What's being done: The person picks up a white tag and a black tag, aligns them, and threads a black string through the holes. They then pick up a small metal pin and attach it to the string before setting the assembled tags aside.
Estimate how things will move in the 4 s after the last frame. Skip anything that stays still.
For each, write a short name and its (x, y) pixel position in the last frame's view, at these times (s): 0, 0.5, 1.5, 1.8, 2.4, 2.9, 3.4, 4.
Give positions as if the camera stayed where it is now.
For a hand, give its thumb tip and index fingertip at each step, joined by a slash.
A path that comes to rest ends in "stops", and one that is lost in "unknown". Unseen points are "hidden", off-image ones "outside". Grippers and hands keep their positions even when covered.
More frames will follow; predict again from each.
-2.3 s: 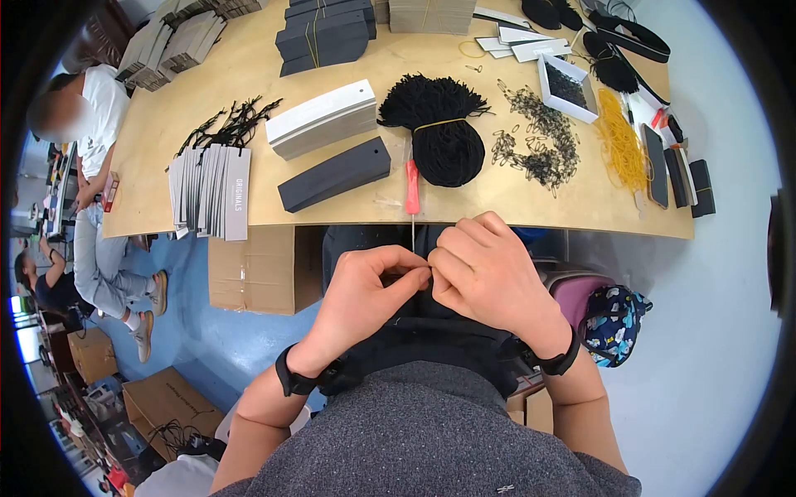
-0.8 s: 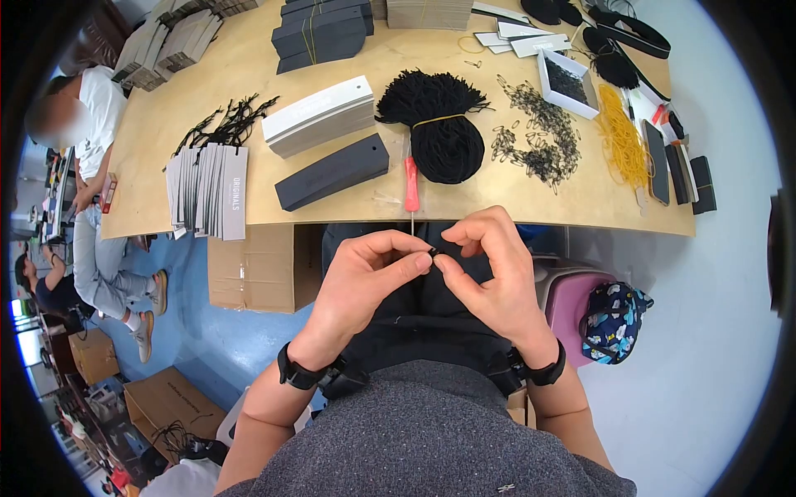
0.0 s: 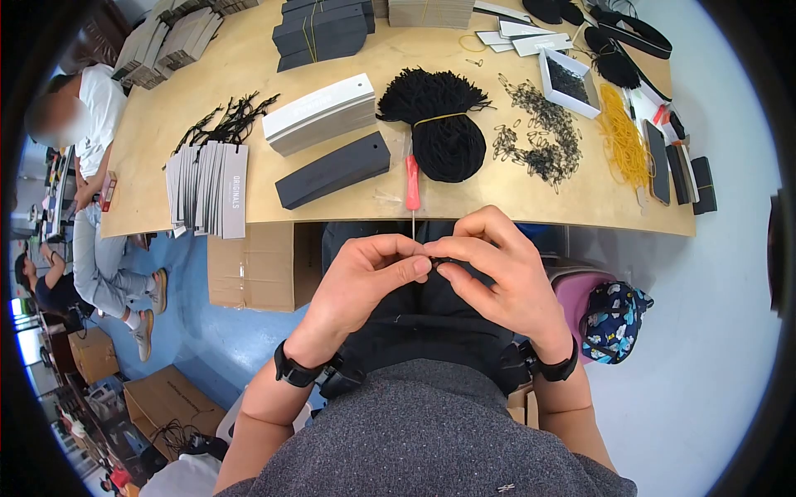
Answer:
black string: (433, 260) (435, 260) (429, 254) (438, 256) (441, 246) (460, 245) (425, 253) (427, 268)
left hand: (424, 262)/(432, 258) (428, 263)/(427, 252) (420, 259)/(425, 248) (421, 259)/(427, 251) (384, 250)/(387, 242) (401, 257)/(403, 245) (337, 131)/(338, 91) (330, 127)/(317, 98)
right hand: (447, 269)/(440, 249) (450, 267)/(457, 257) (439, 265)/(448, 254) (448, 265)/(451, 254) (488, 255)/(497, 248) (506, 247)/(507, 214) (444, 264)/(447, 265) (441, 285)/(445, 283)

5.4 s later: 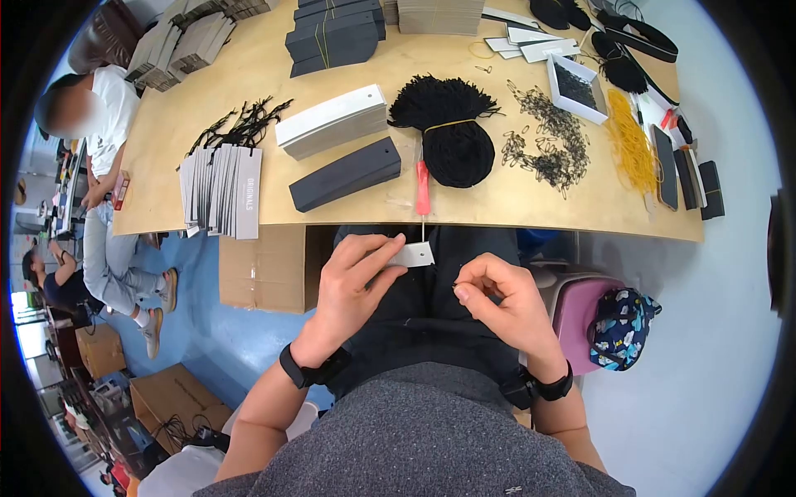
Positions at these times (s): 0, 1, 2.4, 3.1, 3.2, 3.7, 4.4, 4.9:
white paper tag: (407, 255) (392, 293) (392, 286) (215, 136) (233, 160) (255, 193) stops
black string: (444, 280) (424, 285) (496, 262) (218, 75) (227, 94) (262, 138) stops
black string: hidden hidden hidden hidden hidden hidden (443, 217) (448, 262)
left hand: (400, 270)/(403, 237) (400, 299)/(416, 280) (393, 296)/(411, 266) (209, 127)/(207, 82) (223, 156)/(220, 114) (267, 211)/(264, 174) (437, 215)/(455, 216) (441, 264)/(455, 264)
right hand: (458, 289)/(462, 287) (452, 269)/(441, 248) (519, 254)/(522, 266) (499, 265)/(463, 255) (498, 265)/(468, 257) (469, 196)/(471, 184) (424, 343)/(414, 331) (457, 271)/(454, 244)

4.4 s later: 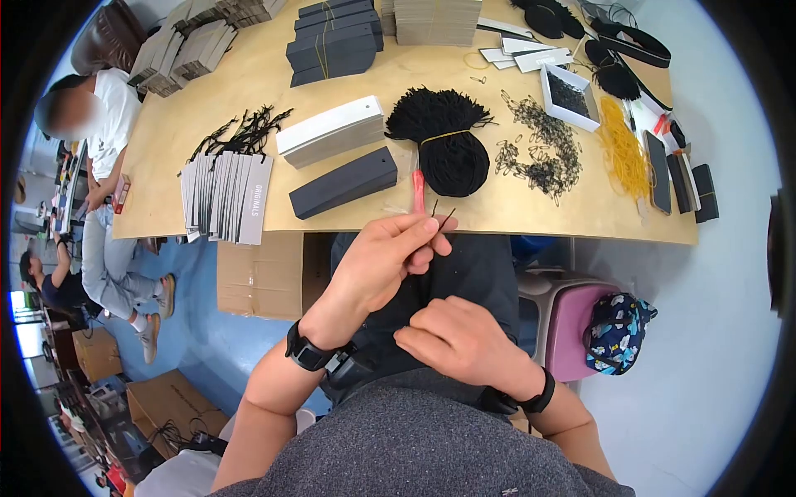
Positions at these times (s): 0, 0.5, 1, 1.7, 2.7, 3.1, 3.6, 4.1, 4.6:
black string: (438, 224) (442, 267) (446, 271) (433, 249) (439, 250) (440, 258) (442, 269) (436, 259) (435, 268)
small metal pin: hidden hidden hidden hidden (446, 249) (445, 257) (442, 267) hidden hidden
left hand: (432, 222)/(450, 223) (435, 270)/(449, 269) (440, 279)/(442, 275) (426, 249)/(431, 246) (429, 251)/(437, 245) (429, 257)/(437, 255) (434, 270)/(442, 267) (426, 266)/(433, 254) (422, 269)/(430, 261)
right hand: (420, 346)/(410, 334) (451, 275)/(449, 249) (455, 276)/(458, 268) (527, 177)/(533, 174) (458, 239)/(465, 237) (451, 256)/(456, 244) (449, 274)/(455, 264) (440, 276)/(450, 270) (457, 268)/(455, 252)

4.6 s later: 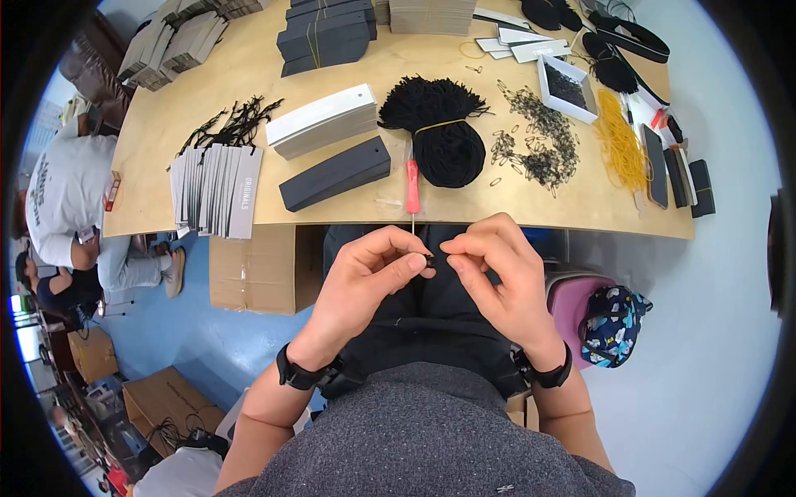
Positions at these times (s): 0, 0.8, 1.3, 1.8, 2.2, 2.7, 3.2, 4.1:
white paper tag: (320, 113) (320, 113) (320, 113) (320, 113) (320, 113) (320, 113) (326, 97) (349, 152)
black paper tag: (335, 171) (335, 171) (335, 171) (335, 171) (335, 171) (335, 171) (335, 171) (368, 164)
black string: (430, 261) (430, 256) (431, 245) (449, 246) (457, 244) (425, 239) (432, 258) (429, 266)
left hand: (417, 262)/(426, 254) (422, 263)/(423, 259) (423, 250)/(429, 244) (427, 250)/(438, 241) (396, 246)/(405, 227) (413, 236)/(419, 206) (337, 106)/(332, 84) (349, 168)/(345, 137)
right hand: (453, 261)/(451, 245) (441, 265)/(441, 249) (439, 256)/(448, 246) (460, 255)/(469, 247) (513, 247)/(523, 243) (440, 248)/(436, 246) (448, 268)/(452, 270) (445, 280)/(448, 279)

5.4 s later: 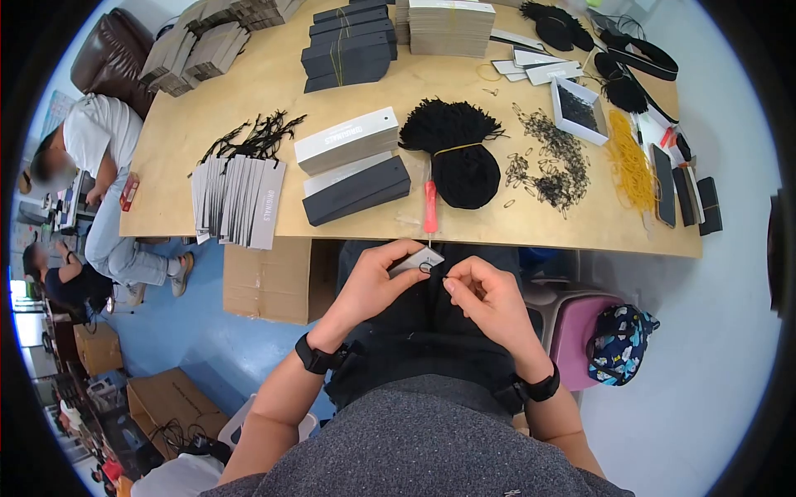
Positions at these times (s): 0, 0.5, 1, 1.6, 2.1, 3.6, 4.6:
white paper tag: (413, 262) (407, 300) (404, 308) (404, 297) (396, 297) (268, 216) (268, 216)
black string: (427, 268) (430, 309) (420, 313) (421, 305) (422, 295) (278, 157) (278, 157)
white paper tag: (345, 171) (345, 171) (345, 171) (345, 171) (345, 171) (345, 171) (339, 123)
left hand: (426, 277)/(427, 259) (414, 307)/(422, 298) (406, 313)/(419, 301) (410, 306)/(422, 297) (408, 301)/(419, 284) (280, 208)/(283, 181) (278, 145)/(277, 138)
right hand: (449, 284)/(451, 284) (434, 315)/(433, 307) (445, 295)/(437, 273) (437, 316)/(439, 308) (431, 305)/(435, 298) (471, 277)/(448, 269) (458, 290)/(441, 284)

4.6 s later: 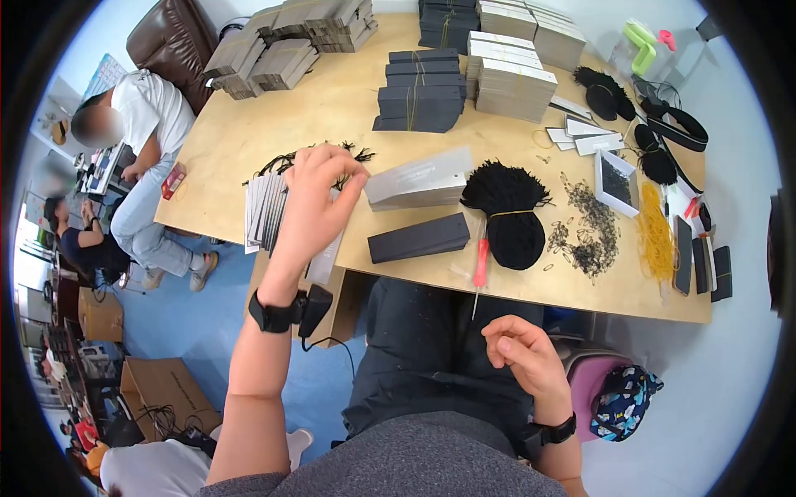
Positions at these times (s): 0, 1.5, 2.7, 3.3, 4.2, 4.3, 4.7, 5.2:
black string: hidden (509, 299) (502, 334) (484, 311) (490, 318) stops
small metal pin: hidden (553, 270) (553, 270) (551, 269) (498, 320) (497, 320) (503, 320) hidden
left hand: (356, 182)/(357, 175) (502, 273)/(521, 282) (491, 338)/(493, 336) (479, 311)/(480, 309) (484, 315)/(487, 312) stops
right hand: (499, 340)/(484, 332) (504, 333)/(512, 327) (511, 338)/(515, 332) (554, 276)/(560, 271) (505, 310)/(511, 310) (502, 315)/(509, 313) (513, 309)/(518, 306) (509, 320)/(515, 307)

